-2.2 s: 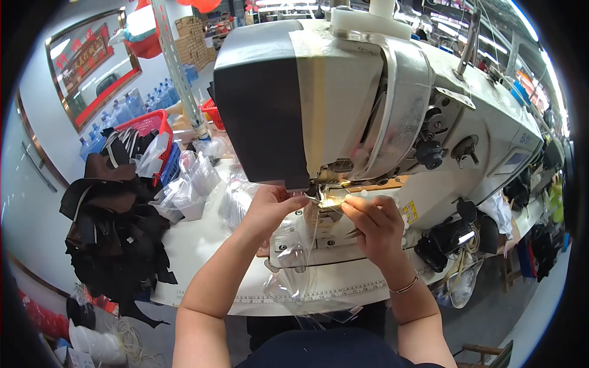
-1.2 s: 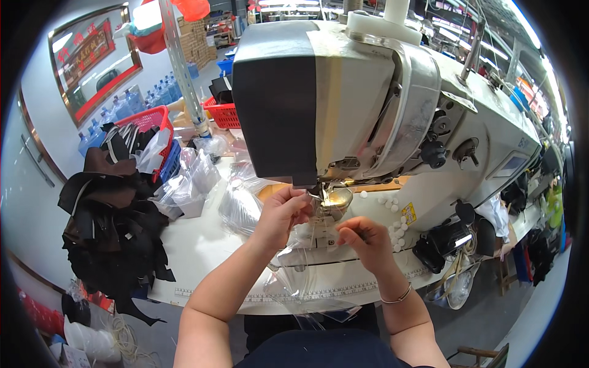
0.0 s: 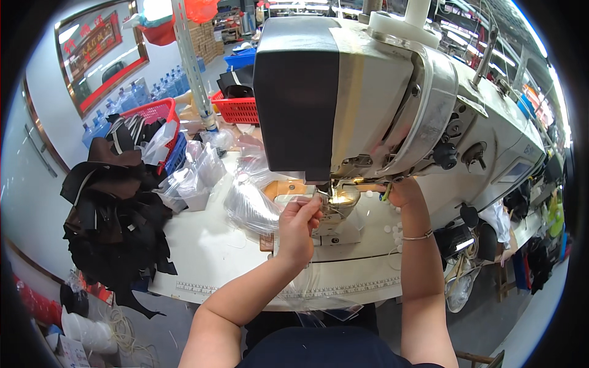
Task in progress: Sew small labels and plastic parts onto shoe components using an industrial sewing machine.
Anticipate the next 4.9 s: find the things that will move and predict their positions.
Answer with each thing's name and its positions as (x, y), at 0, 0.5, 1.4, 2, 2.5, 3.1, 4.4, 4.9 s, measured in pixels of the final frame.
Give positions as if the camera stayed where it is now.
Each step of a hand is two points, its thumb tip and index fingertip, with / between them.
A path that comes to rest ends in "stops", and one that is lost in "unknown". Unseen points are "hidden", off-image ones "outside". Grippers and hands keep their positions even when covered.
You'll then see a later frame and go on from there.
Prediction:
small thread snips: (386, 193) (381, 195) (353, 251) (285, 251) (289, 254) (391, 268) (295, 279) (331, 256)
clear plastic shoe strap: (322, 216) (323, 211) (246, 232) (277, 249) (279, 251) (284, 262) (281, 274) (272, 265)
small white round pad: hidden hidden hidden hidden hidden (277, 256) (280, 281) (264, 268)
left hand: (315, 201)/(314, 204) (323, 205)/(321, 206) (234, 231)/(226, 218) (269, 259)/(259, 241) (272, 259)/(265, 241) (269, 268)/(271, 271) (275, 283)/(272, 292) (257, 271)/(255, 276)
right hand: (384, 169)/(382, 172) (374, 181)/(373, 173) (353, 237)/(342, 228) (289, 263)/(291, 244) (292, 263)/(294, 249) (383, 282)/(394, 251) (301, 285)/(300, 270) (323, 261)/(325, 251)

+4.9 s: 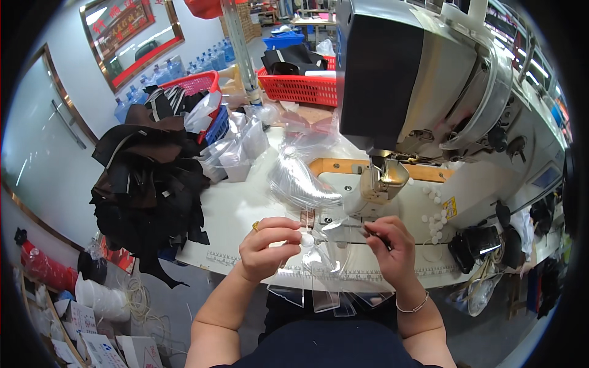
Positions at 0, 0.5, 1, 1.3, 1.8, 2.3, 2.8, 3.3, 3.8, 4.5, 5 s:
small thread snips: (374, 234) (326, 251) (334, 262) (333, 260) (381, 242) (405, 264) (424, 218) (423, 212) (444, 210) (398, 249) (380, 249)
clear plastic shoe strap: (315, 237) (317, 250) (319, 254) (319, 252) (282, 145) hidden hidden hidden hidden hidden hidden
clear plastic shoe strap: hidden hidden hidden hidden hidden hidden hidden hidden (379, 279) (365, 267) (337, 252)
small white round pad: hidden hidden hidden hidden hidden hidden hidden hidden (435, 207) (381, 252) hidden
small white round pad: (306, 240) (312, 250) (317, 260) (318, 255) hidden hidden hidden hidden hidden hidden hidden
left hand: (298, 243)/(297, 247) (311, 258)/(305, 260) (313, 261)/(306, 261) (313, 257)/(307, 258) (283, 145)/(280, 139) (295, 158)/(280, 137) (354, 263)/(359, 242) (372, 299)/(381, 290) (386, 287)/(389, 259) (377, 252)/(373, 253) (338, 232)/(335, 222)
right hand: (365, 238)/(368, 228) (335, 260)/(331, 244) (341, 274)/(335, 257) (338, 264)/(333, 251) (374, 246)/(375, 236) (398, 258)/(403, 255) (432, 219)/(430, 218) (431, 212)/(430, 214) (435, 208)/(436, 209) (384, 257)/(382, 251) (367, 249)/(368, 250)

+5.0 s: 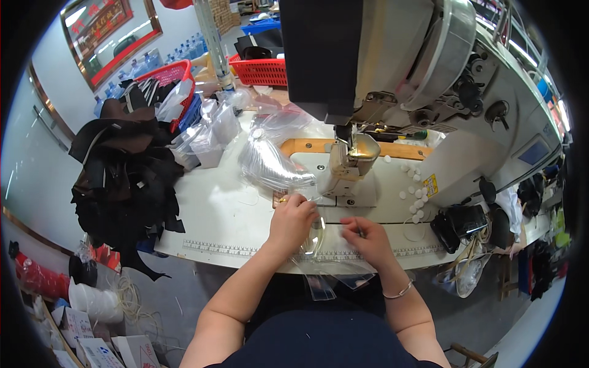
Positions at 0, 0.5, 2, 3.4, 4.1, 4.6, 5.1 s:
small thread snips: (360, 231) (329, 238) (337, 215) (330, 230) (328, 236) stops
clear plastic shoe strap: (315, 236) (304, 223) (305, 236) stops
small white round pad: hidden hidden (303, 221) (305, 239) (304, 243) (305, 245) (302, 240)
left hand: (315, 214)/(312, 204) (308, 199)/(304, 205) (262, 211)/(238, 183) (298, 241)/(298, 234) (297, 242)/(295, 236) (296, 243)/(283, 232) (296, 243)/(289, 232)
right hand: (346, 231)/(347, 232) (313, 242)/(317, 240) (316, 221)/(313, 220) (316, 239)/(310, 235) (310, 243)/(308, 239) (311, 246)/(308, 242) (308, 248)/(310, 246)

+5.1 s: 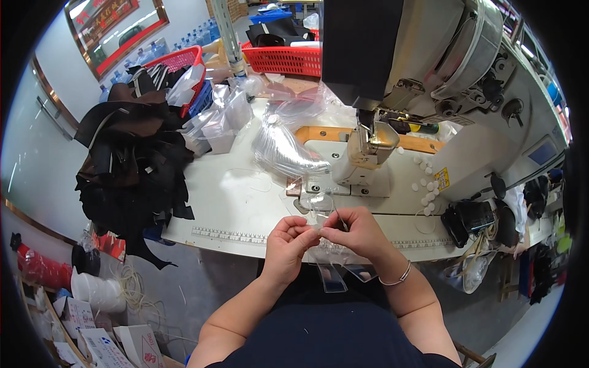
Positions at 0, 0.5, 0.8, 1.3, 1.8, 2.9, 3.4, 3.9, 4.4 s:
small thread snips: (342, 223) (361, 212) (372, 210) (392, 184) (402, 155) (401, 160) (407, 166) (415, 172) (402, 174)
clear plastic shoe strap: (317, 223) (324, 221) (346, 200) (352, 161) (356, 157) (353, 161) (358, 160) (363, 159) (378, 162)
small white round pad: (317, 227) (327, 214) (335, 205) hidden hidden hidden hidden hidden hidden
left hand: (311, 230)/(304, 219) (312, 224)/(312, 221) (327, 204)/(326, 201) (336, 175)/(337, 176) (354, 135)/(351, 132) (357, 132)/(356, 129) (352, 138)/(353, 142) (354, 137)/(356, 141) (358, 142)/(354, 147)
right hand: (322, 235)/(325, 233) (337, 215)/(341, 208) (374, 189)/(366, 180) (389, 171)/(384, 159) (405, 146)/(398, 132) (406, 153)/(400, 139) (391, 131)/(390, 117) (388, 163)/(400, 145) (405, 161)/(394, 142)

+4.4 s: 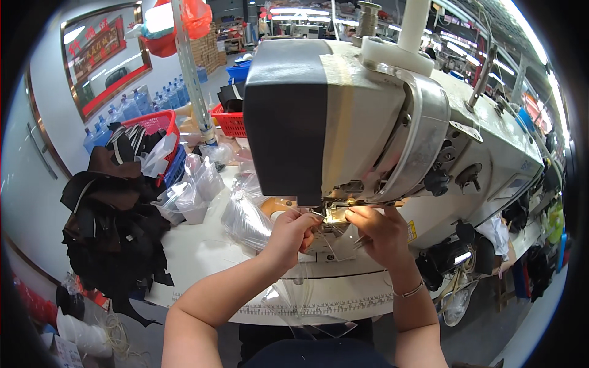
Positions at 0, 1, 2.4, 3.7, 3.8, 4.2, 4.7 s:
small thread snips: (362, 242) (350, 266) (338, 252) (374, 224) (371, 221) (349, 258) (353, 229)
clear plastic shoe strap: (335, 237) (317, 234) (306, 244) (310, 234) (309, 232) (312, 236) (321, 233)
left hand: (317, 217)/(314, 221) (302, 225)/(308, 223) (311, 211)/(315, 218) (317, 230)/(317, 247) (299, 201)/(296, 195) (314, 218)/(314, 214) (316, 217)/(317, 222)
right hand: (365, 228)/(351, 215) (355, 248)/(346, 238) (319, 250)/(318, 252) (364, 203)/(364, 209) (360, 197)/(361, 204) (348, 242)/(343, 228) (358, 222)/(347, 212)

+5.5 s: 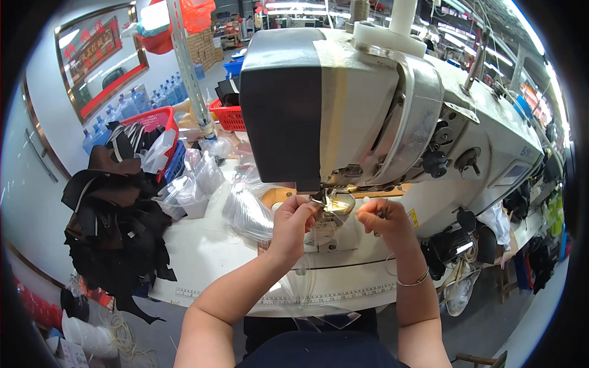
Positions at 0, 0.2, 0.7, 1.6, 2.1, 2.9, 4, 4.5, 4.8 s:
small thread snips: (378, 219) (381, 209) (379, 194) (375, 205) (376, 240) (369, 240) (294, 278) (292, 277) (285, 271)
clear plastic shoe strap: (328, 221) (325, 218) (327, 222) (318, 215) (320, 216) (253, 255) (275, 275) (272, 273) (272, 270)
small white round pad: hidden hidden hidden hidden hidden (246, 253) (273, 283) (262, 273) (264, 271)
left hand: (312, 206)/(309, 210) (311, 207)/(306, 211) (311, 205)/(312, 208) (316, 212)/(318, 218) (317, 212)/(318, 216) (237, 257)/(245, 259) (266, 279)/(270, 290) (254, 270)/(264, 260) (256, 270)/(264, 258)
right hand: (361, 216)/(362, 216) (365, 204)/(367, 203) (371, 185)/(374, 191) (368, 183)/(368, 186) (368, 219)/(368, 215) (358, 246)/(358, 225) (292, 282)/(295, 272) (302, 289)/(309, 271) (291, 276)/(294, 267)

